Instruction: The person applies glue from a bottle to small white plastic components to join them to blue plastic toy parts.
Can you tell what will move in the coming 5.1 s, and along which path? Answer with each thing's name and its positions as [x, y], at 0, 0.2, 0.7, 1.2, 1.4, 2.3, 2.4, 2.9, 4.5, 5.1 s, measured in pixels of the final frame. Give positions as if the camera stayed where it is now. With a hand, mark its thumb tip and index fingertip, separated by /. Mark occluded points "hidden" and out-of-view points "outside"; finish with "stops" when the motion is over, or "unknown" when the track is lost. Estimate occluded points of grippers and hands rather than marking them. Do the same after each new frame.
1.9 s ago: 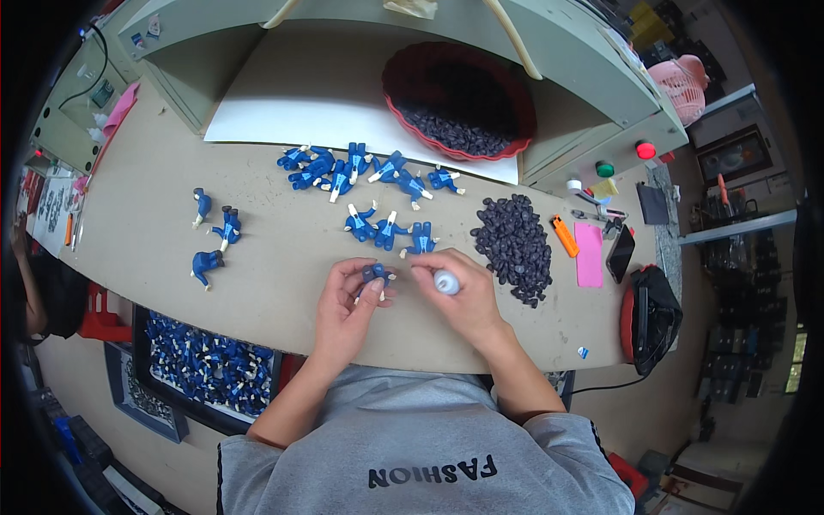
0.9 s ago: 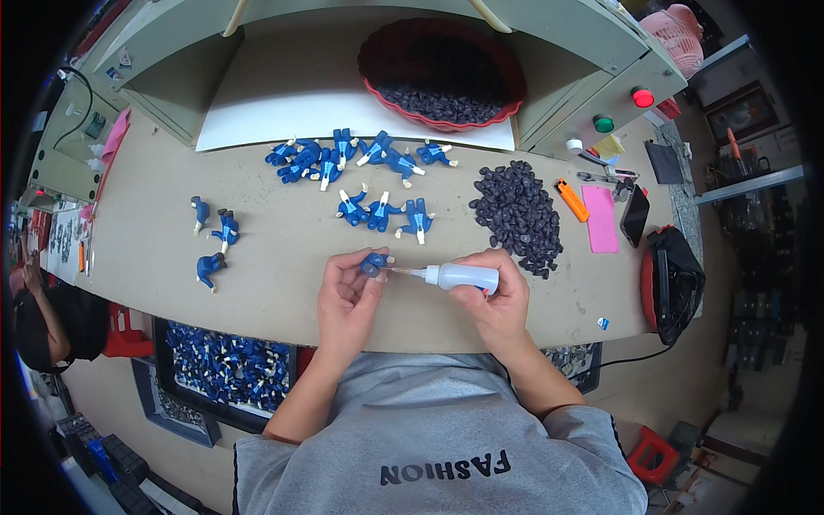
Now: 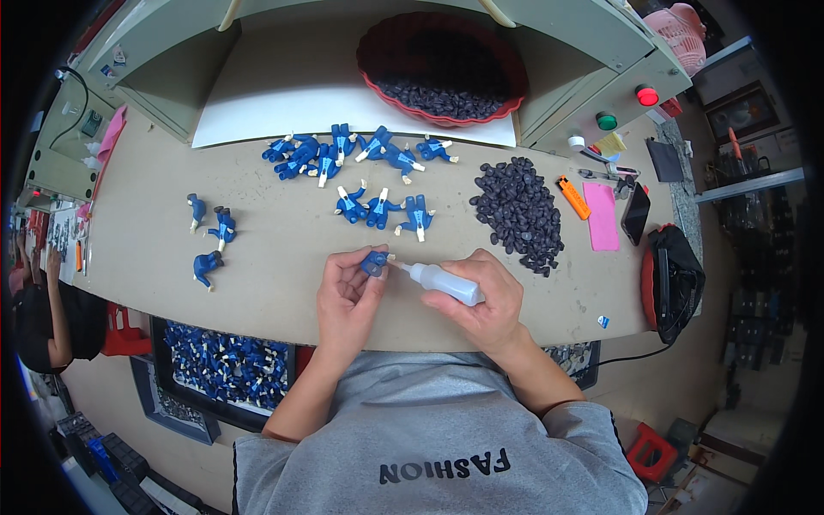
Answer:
white glue bottle: [447, 283] [447, 285] [449, 286] [482, 269] [446, 273] [477, 281] [478, 279] [481, 274] [459, 309] [487, 290]
blue toy figure body: [375, 263] [374, 263] [373, 261] [370, 258] [369, 256] [406, 276] [401, 275] [403, 275] [407, 288] [234, 246]
small dark toy shoe: [425, 270] [425, 270] [425, 270] [425, 270] [425, 270] [429, 271] [431, 271] [438, 269] [418, 278] [234, 228]
left hand: [379, 272]/[368, 255] [379, 272]/[367, 254] [379, 272]/[367, 252] [374, 269]/[362, 249] [372, 268]/[361, 248] [408, 288]/[401, 266] [404, 286]/[396, 265] [404, 285]/[397, 264] [410, 297]/[402, 272] [334, 221]/[328, 181]
right hand: [419, 302]/[447, 269] [420, 302]/[448, 270] [421, 305]/[448, 272] [451, 271]/[461, 252] [436, 277]/[438, 260] [437, 283]/[438, 269] [440, 281]/[442, 267] [442, 279]/[441, 268] [439, 301]/[425, 272] [459, 301]/[472, 267]

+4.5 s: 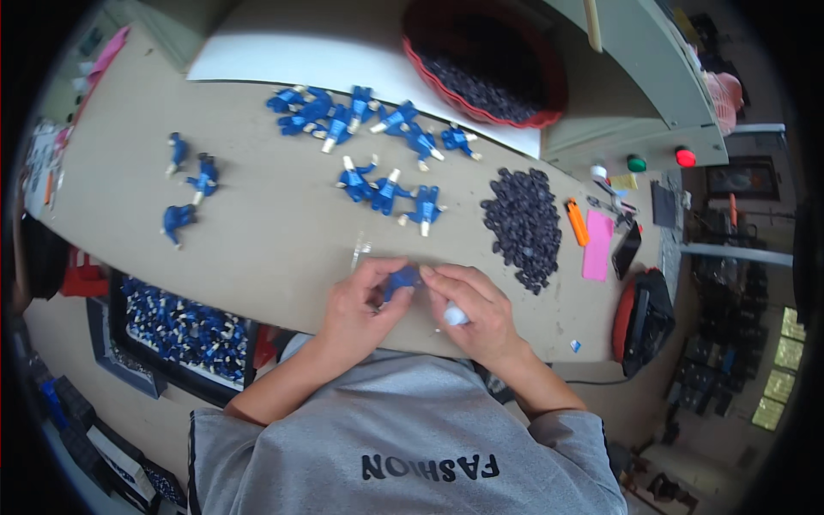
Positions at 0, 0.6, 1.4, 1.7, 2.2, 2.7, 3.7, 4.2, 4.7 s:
white glue bottle: [455, 315] [483, 299] [488, 301] [466, 310] [456, 307] [459, 306] [475, 301] stops
blue toy figure body: [399, 279] [217, 201] stops
blue toy figure body: [355, 182] [355, 182] [381, 251] [386, 256] [387, 254] [385, 253] [386, 253] hidden hidden
small dark toy shoe: [417, 274] [220, 179] stops
left hand: [401, 291]/[399, 262] [339, 194]/[344, 148] [390, 268]/[392, 232] stops
right hand: [433, 302]/[429, 272] [452, 305]/[472, 272] [474, 308]/[495, 278] [426, 327]/[471, 290] [418, 325]/[462, 286] [418, 323]/[463, 286] [437, 316]/[479, 284] stops

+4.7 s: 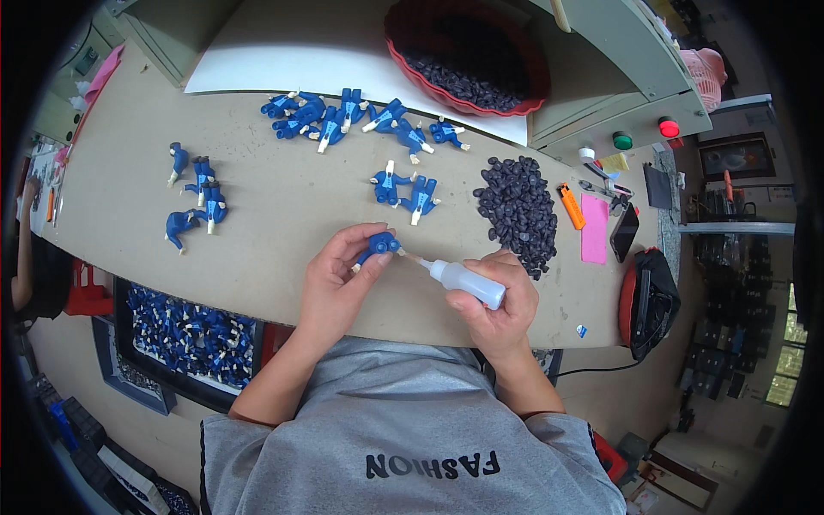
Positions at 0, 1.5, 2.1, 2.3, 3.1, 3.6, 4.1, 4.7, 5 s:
white glue bottle: [467, 283] [451, 266] [436, 292] [428, 292] [432, 288] [434, 295] [432, 285] [462, 73] [462, 68]
small dark toy shoe: hidden [412, 243] [395, 246] [395, 247] [398, 247] [402, 244] [397, 229] [394, 230] [390, 231]
right hand: [432, 300]/[470, 264] [417, 254]/[423, 238] [408, 268]/[411, 246] [412, 271]/[412, 245] [412, 272]/[417, 245] [420, 278]/[418, 243] [425, 278]/[411, 233] [465, 83]/[461, 68] [465, 78]/[461, 62]

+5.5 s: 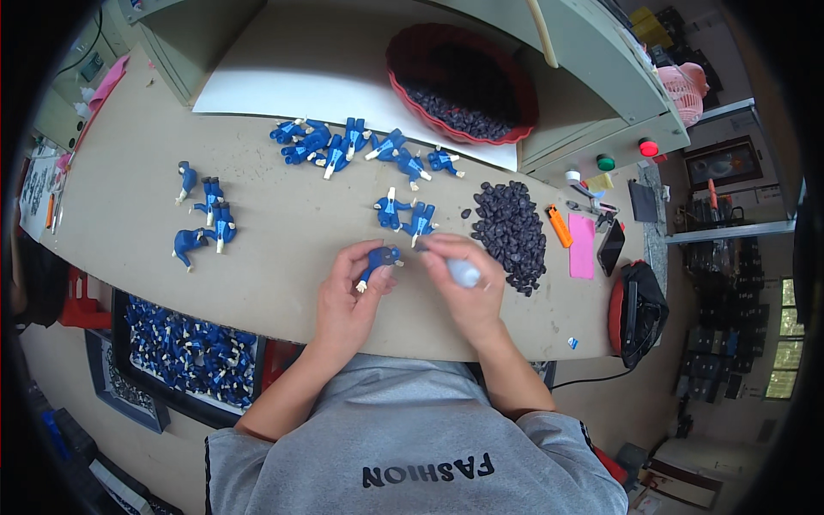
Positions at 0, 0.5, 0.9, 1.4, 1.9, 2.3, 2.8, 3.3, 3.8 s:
white glue bottle: [463, 272] [431, 299] [444, 295] [447, 279] [435, 294] [435, 292] [446, 297] [477, 289] [482, 292]
blue toy figure body: [379, 260] [377, 265] [383, 271] [383, 262] [385, 267] [384, 264] [324, 247] [240, 198] [240, 198]
small dark toy shoe: [395, 254] [391, 257] [399, 264] [396, 253] [398, 258] [397, 257] [341, 238] [249, 182] [249, 182]
small dark toy shoe: [421, 246] [398, 257] [406, 264] [403, 255] [404, 263] [403, 261] [345, 243] [255, 188] [255, 188]
left hand: [385, 268]/[377, 244] [386, 271]/[375, 247] [390, 276]/[381, 254] [390, 271]/[385, 252] [391, 273]/[384, 253] [391, 273]/[382, 252] [325, 256]/[313, 224] outside [389, 210]/[428, 178]
right hand: [424, 255]/[428, 239] [408, 277]/[407, 253] [413, 282]/[416, 258] [415, 274]/[415, 251] [413, 281]/[411, 250] [411, 279]/[408, 250] [417, 291]/[419, 262] [449, 281]/[450, 258] [448, 288]/[450, 260]

